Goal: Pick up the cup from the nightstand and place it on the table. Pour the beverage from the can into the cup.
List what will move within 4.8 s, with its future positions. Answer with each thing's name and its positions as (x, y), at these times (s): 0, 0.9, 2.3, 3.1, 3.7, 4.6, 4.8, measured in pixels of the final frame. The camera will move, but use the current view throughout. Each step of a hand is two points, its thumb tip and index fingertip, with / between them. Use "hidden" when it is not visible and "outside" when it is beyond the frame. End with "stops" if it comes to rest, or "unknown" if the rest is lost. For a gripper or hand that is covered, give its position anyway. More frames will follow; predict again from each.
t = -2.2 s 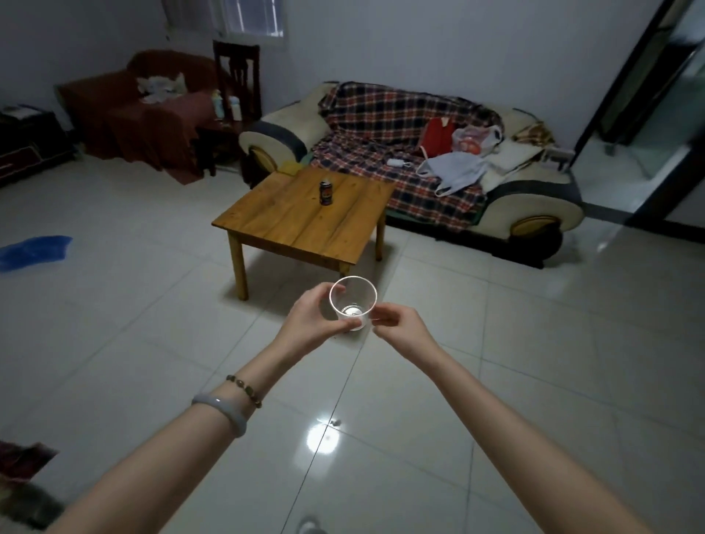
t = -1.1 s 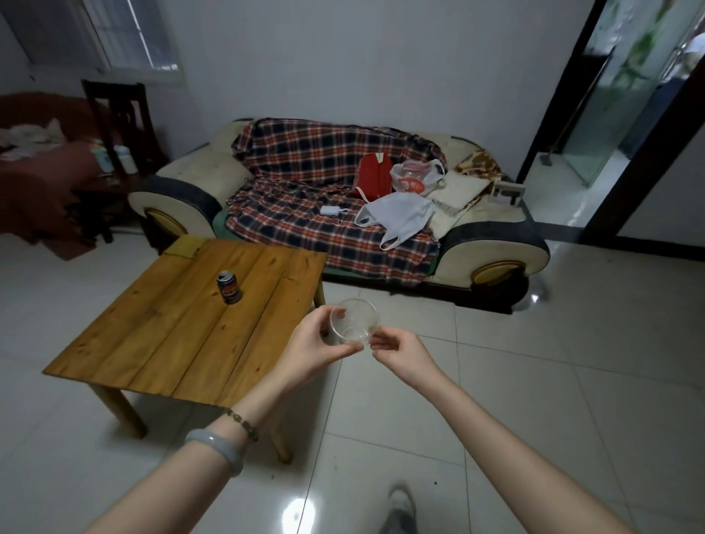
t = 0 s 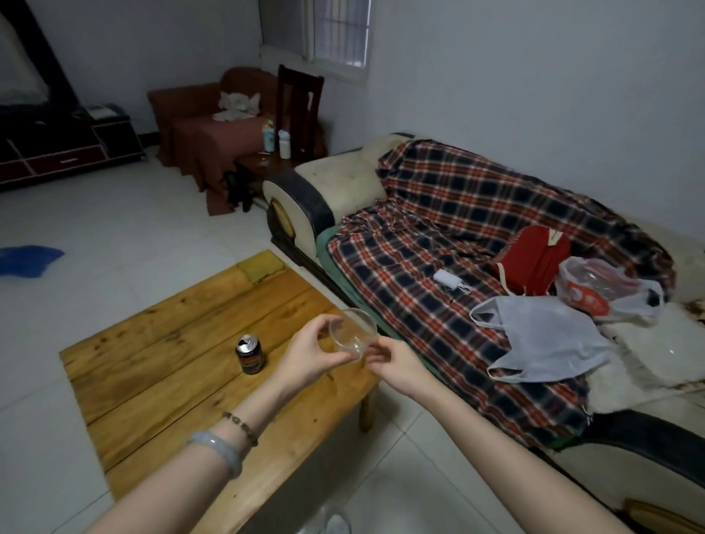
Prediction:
clear plastic cup: (354, 333) (298, 293) (295, 324) stops
blue Pepsi can: (250, 355) (250, 355) (250, 355) (249, 352) (251, 346) (302, 284) (313, 296)
left hand: (360, 355)/(347, 321) (311, 303)/(290, 291) (296, 345)/(279, 337) (255, 377)/(238, 365) (268, 378)/(247, 362) (317, 322)/(299, 306) (331, 328)/(315, 317)
right hand: (367, 365)/(359, 345) (322, 295)/(308, 293) (313, 308)/(300, 304) (269, 359)/(255, 346) (246, 360)/(245, 341) (300, 294)/(295, 277) (313, 310)/(306, 291)

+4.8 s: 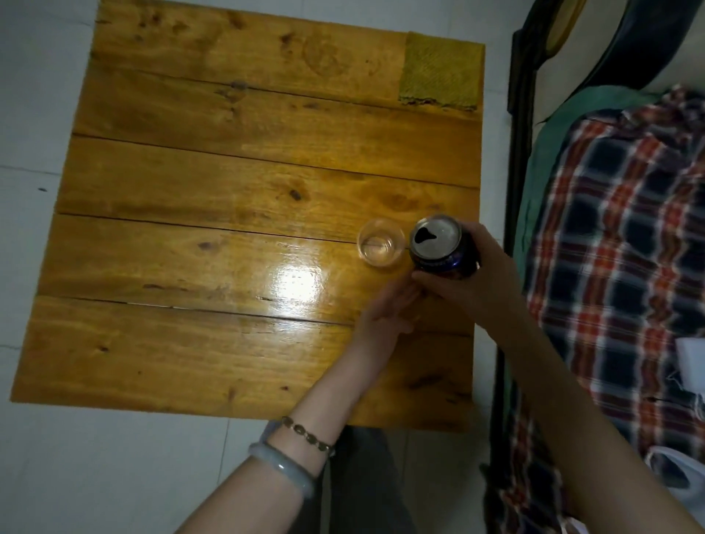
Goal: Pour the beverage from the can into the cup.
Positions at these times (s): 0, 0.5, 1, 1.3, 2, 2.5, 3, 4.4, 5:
blue Pepsi can: (443, 248) (426, 255) (425, 251) (422, 247) (426, 245) (426, 244) (427, 245) (424, 244) (422, 242)
left hand: (411, 335)/(412, 276) (406, 327)/(414, 289) (390, 274)/(355, 224) (391, 271)/(371, 227) stops
right hand: (412, 277)/(440, 224) (404, 281)/(426, 237) (405, 275)/(425, 230) (403, 273)/(423, 226) (413, 274)/(427, 225) (417, 273)/(430, 223) (416, 274)/(431, 223) (413, 275)/(426, 223) (412, 272)/(424, 218)

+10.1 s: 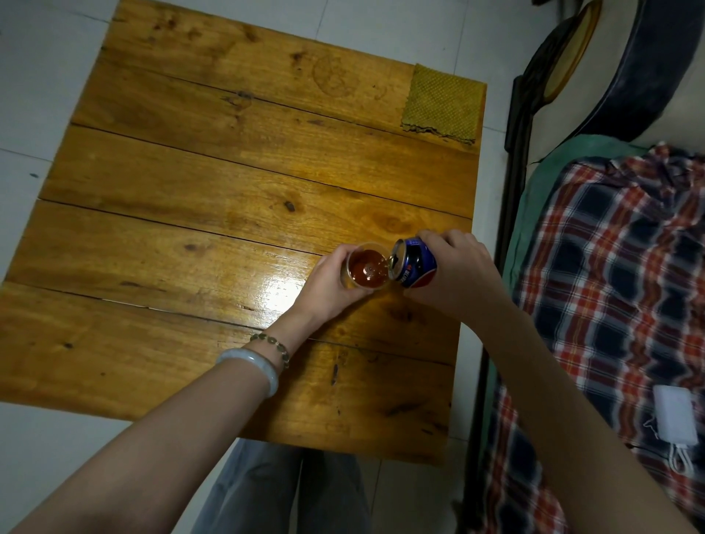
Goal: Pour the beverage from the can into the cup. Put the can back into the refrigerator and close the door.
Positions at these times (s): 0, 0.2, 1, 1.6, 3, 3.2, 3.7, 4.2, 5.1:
blue Pepsi can: (413, 263) (413, 263) (412, 263) (418, 252) (279, 253) (270, 247) (157, 217) hidden hidden
left hand: (375, 290)/(361, 250) (376, 290)/(361, 249) (377, 289)/(361, 250) (351, 294)/(331, 242) (287, 282)/(271, 229) (283, 279)/(262, 232) (188, 262)/(133, 188) unknown
right hand: (407, 288)/(417, 236) (406, 286)/(417, 234) (406, 288)/(417, 238) (392, 284)/(412, 233) (270, 280)/(287, 240) (293, 272)/(280, 244) (248, 231)/(231, 243) unknown

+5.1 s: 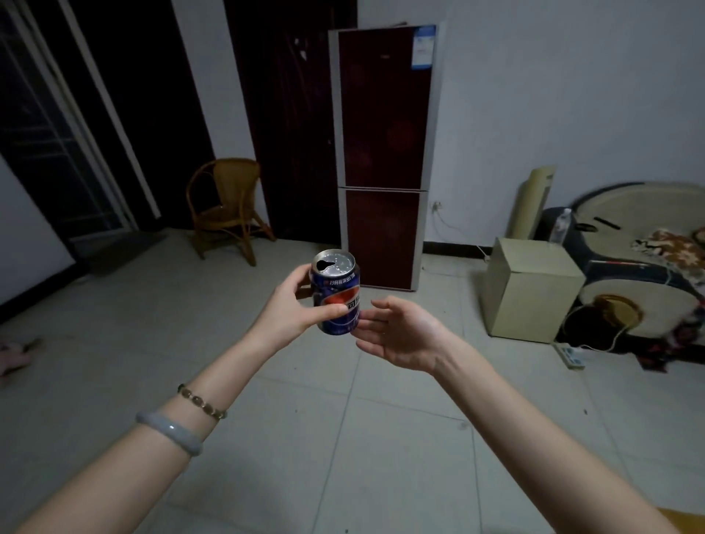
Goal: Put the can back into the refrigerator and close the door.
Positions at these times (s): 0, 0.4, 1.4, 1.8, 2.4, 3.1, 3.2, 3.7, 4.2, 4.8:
blue Pepsi can: (335, 292) (258, 259) (233, 179) (242, 158) (278, 139) (302, 130) (304, 126) (310, 121) stops
left hand: (348, 308)/(329, 266) (270, 265)/(257, 239) (238, 183)/(234, 169) (244, 162)/(244, 150) (280, 141)/(280, 133) (302, 132)/(303, 125) (304, 128)/(305, 122) (310, 123)/(312, 117) stops
right hand: (369, 306)/(350, 319) (290, 268)/(278, 282) (252, 186)/(248, 197) (256, 166)/(253, 174) (291, 145)/(290, 154) (311, 135)/(309, 142) (313, 132)/(311, 138) (318, 127)/(318, 134) (321, 127)/(322, 127) (334, 130)/(332, 124)

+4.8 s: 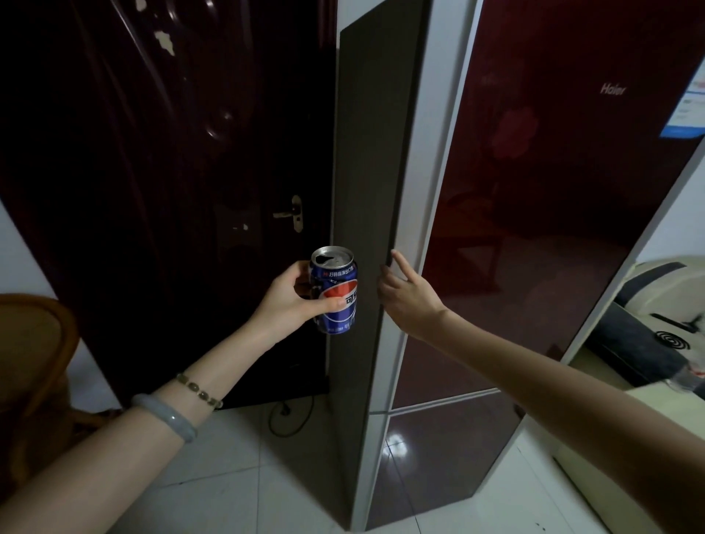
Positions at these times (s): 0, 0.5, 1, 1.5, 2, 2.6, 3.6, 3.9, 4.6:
blue Pepsi can: (333, 290) (333, 303) (366, 318) (514, 405) outside outside outside outside outside
dark red upper refrigerator door: (545, 209) (541, 212) (570, 232) (613, 292) outside outside outside outside outside
left hand: (344, 302)/(329, 267) (344, 317)/(329, 279) (377, 336)/(364, 292) (541, 449)/(501, 361) outside outside outside outside outside
right hand: (392, 303)/(373, 278) (384, 295)/(380, 283) (431, 346)/(414, 324) (616, 484)/(583, 448) outside outside outside outside outside

